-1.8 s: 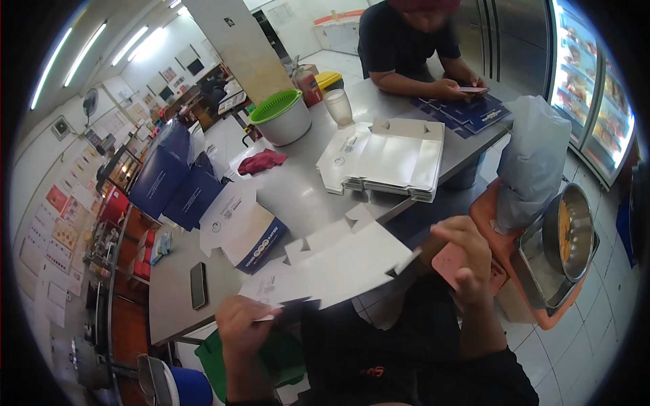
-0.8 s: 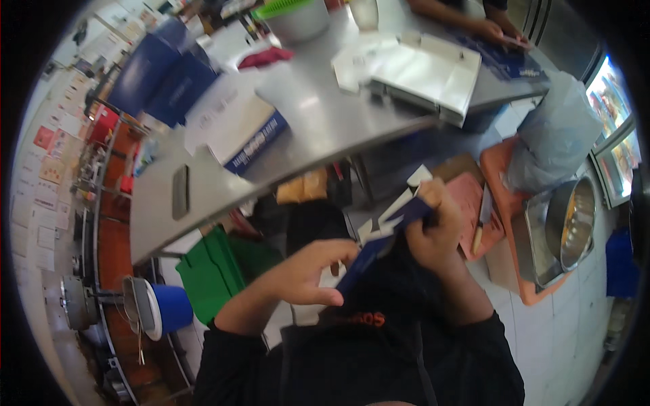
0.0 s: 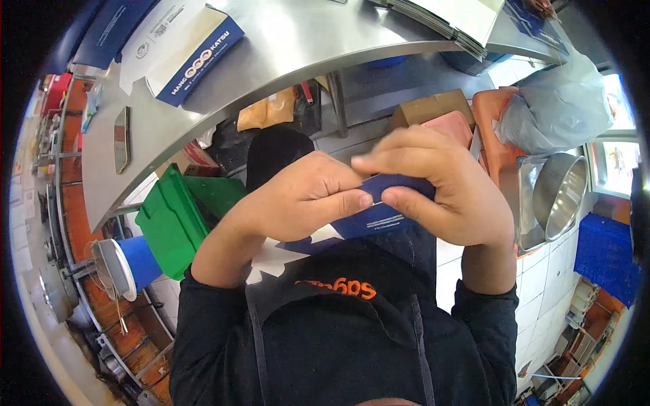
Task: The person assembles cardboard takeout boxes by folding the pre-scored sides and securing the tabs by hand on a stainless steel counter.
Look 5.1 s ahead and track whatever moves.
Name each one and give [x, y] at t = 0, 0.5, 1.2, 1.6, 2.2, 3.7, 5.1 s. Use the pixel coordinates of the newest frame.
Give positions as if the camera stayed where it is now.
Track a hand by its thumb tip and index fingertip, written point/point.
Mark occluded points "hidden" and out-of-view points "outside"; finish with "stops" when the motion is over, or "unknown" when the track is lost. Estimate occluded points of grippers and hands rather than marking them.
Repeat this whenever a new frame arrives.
blue and white cardboard takeout box: [371, 211] [347, 134] [325, 136] [326, 141] [320, 124] [305, 161] [393, 152]
left hand: [372, 196]/[333, 209] [329, 72]/[365, 57] [314, 108]/[339, 76] [311, 119]/[337, 79] [314, 164]/[329, 98] [339, 159]/[372, 148] [382, 235]/[340, 239]
right hand: [391, 186]/[374, 158] [365, 253]/[372, 198] [376, 283]/[365, 194] [372, 260]/[363, 197] [363, 181]/[379, 127] [393, 192]/[377, 159] [417, 224]/[416, 173]

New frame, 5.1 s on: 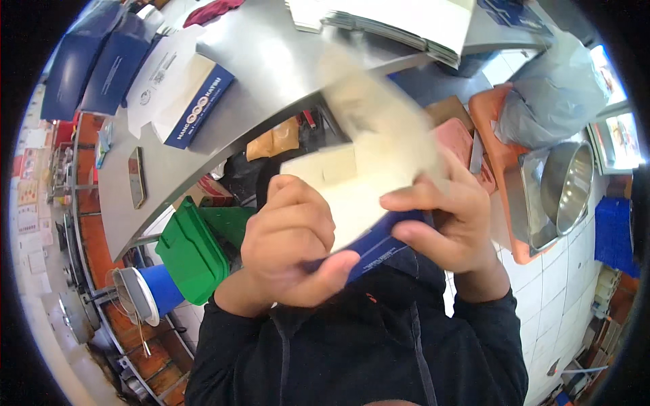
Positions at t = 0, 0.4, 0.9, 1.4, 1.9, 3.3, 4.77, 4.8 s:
blue and white cardboard takeout box: [361, 183] [346, 94] [345, 57] [202, 59] [193, 82] [164, 98] [172, 135] [173, 135]
blue and white cardboard takeout box: [181, 93] [181, 93] [179, 91] [180, 119] [213, 133] [179, 75] stops
left hand: [356, 259]/[318, 265] [378, 259]/[363, 245] [192, 134]/[175, 131] [185, 154]/[175, 139] [177, 147]/[170, 130] [195, 124]/[182, 125] [194, 125]/[191, 137] [194, 126]/[191, 137]
right hand: [391, 245]/[386, 199] [413, 210]/[441, 129] [417, 97]/[412, 55] [241, 33]/[241, 10] [213, 44]/[203, 27] [222, 123]/[214, 123] [222, 126]/[220, 117] [222, 126]/[219, 118]

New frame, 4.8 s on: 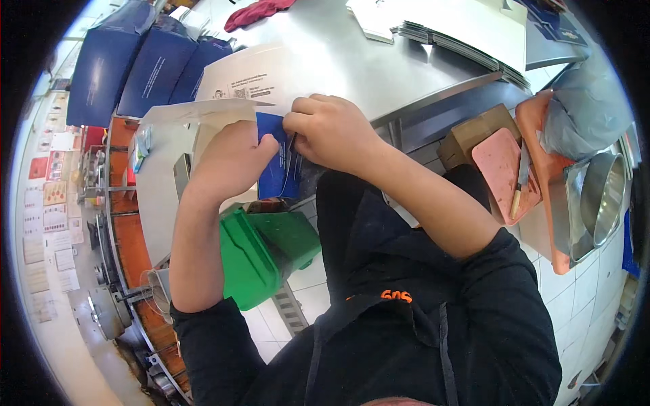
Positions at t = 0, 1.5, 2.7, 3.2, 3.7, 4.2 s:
blue and white cardboard takeout box: [244, 147] [298, 115] [328, 175] [331, 166] [330, 122] [330, 128]
blue and white cardboard takeout box: [249, 81] [250, 33] [287, 110] [294, 110] [350, 194] [351, 194]
left hand: [271, 139]/[263, 150] [236, 189]/[226, 144] [229, 180]/[252, 150] [235, 174]/[258, 145] [222, 167]/[260, 131] [261, 172]/[269, 127]
right hand: [300, 140]/[297, 131] [350, 52]/[340, 60] [376, 108]/[350, 93] [383, 97]/[354, 98] [402, 91]/[372, 97] [404, 112]/[372, 94]

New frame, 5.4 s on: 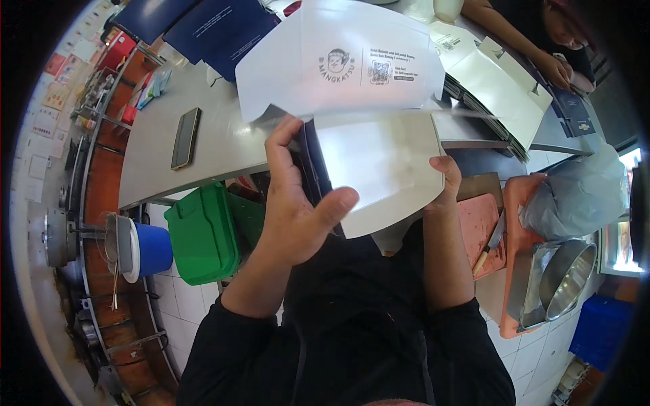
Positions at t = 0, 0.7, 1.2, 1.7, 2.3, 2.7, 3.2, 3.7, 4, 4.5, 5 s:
blue and white cardboard takeout box: [374, 162] [336, 192] [317, 109] [300, 76] stops
blue and white cardboard takeout box: [330, 107] [321, 114] [311, 161] [301, 123] [316, 121] stops
blue and white cardboard takeout box: [493, 86] [493, 86] [493, 86] [499, 80] [510, 65] [500, 78] [493, 77] [490, 81] [485, 72] [481, 75] [490, 82]
left hand: [350, 193]/[302, 117] [276, 163]/[301, 138] [237, 130]/[259, 118] [238, 93]/[249, 93] [211, 134]/[210, 123] [304, 148]/[295, 138] [380, 166]/[377, 157] [404, 144]/[402, 134] [397, 141]/[398, 129] [402, 149]/[399, 135] [400, 146]/[399, 132]
right hand: [436, 158]/[410, 126] [389, 204]/[412, 129] [428, 152]/[449, 111] [483, 115]/[484, 112] [517, 89]/[516, 91] [501, 110]/[501, 114] [495, 122]/[492, 122] [507, 121]/[500, 123] [510, 107]/[511, 107] [503, 114]/[502, 120] [499, 113]/[499, 110]

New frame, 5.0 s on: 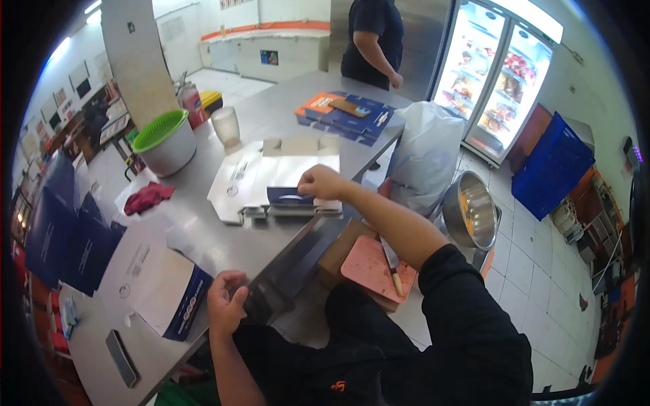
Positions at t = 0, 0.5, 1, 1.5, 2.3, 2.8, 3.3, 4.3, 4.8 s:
blue and white cardboard takeout box: [279, 178] [279, 115] [358, 321] [362, 310] [353, 289] [310, 312] [333, 322] [277, 325] [273, 328]
left hand: [247, 287]/[241, 276] [238, 286]/[232, 277] [344, 353]/[342, 342] [318, 354]/[315, 359] [253, 335]/[252, 319] [244, 303]/[241, 287] [272, 313]/[272, 297] [253, 332]/[271, 302] [334, 318]/[321, 302]
right hand: [301, 193]/[301, 190] [320, 152]/[319, 148] [372, 346]/[361, 341] [367, 325]/[378, 325] [358, 348]/[354, 342] [324, 377]/[325, 370] [332, 345]/[327, 329] [333, 328]/[331, 295] [319, 333]/[295, 299]

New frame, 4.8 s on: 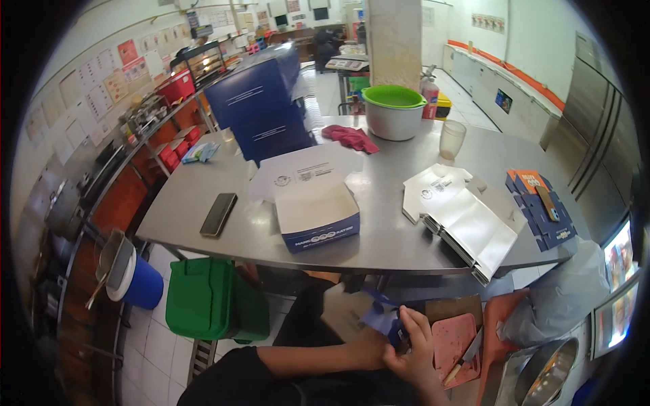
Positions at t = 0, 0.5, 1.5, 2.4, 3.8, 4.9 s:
blue and white cardboard takeout box: [315, 203] [315, 203] [315, 203] [315, 203] [315, 203] [321, 262]
blue and white cardboard takeout box: [322, 236] [322, 236] [322, 236] [322, 236] [322, 236] [325, 267]
blue and white cardboard takeout box: [368, 315] [373, 325] [375, 320] [390, 345] [425, 345] [333, 215]
left hand: [404, 350]/[408, 331] [372, 315]/[388, 316] [391, 329]/[402, 328] [375, 367]/[371, 365] [295, 204]/[280, 189] [293, 248]/[288, 216]
right hand: [386, 348]/[403, 311] [403, 343]/[402, 328] [394, 345]/[407, 322] [411, 337]/[413, 323] [441, 370]/[453, 354] [377, 223]/[378, 193]

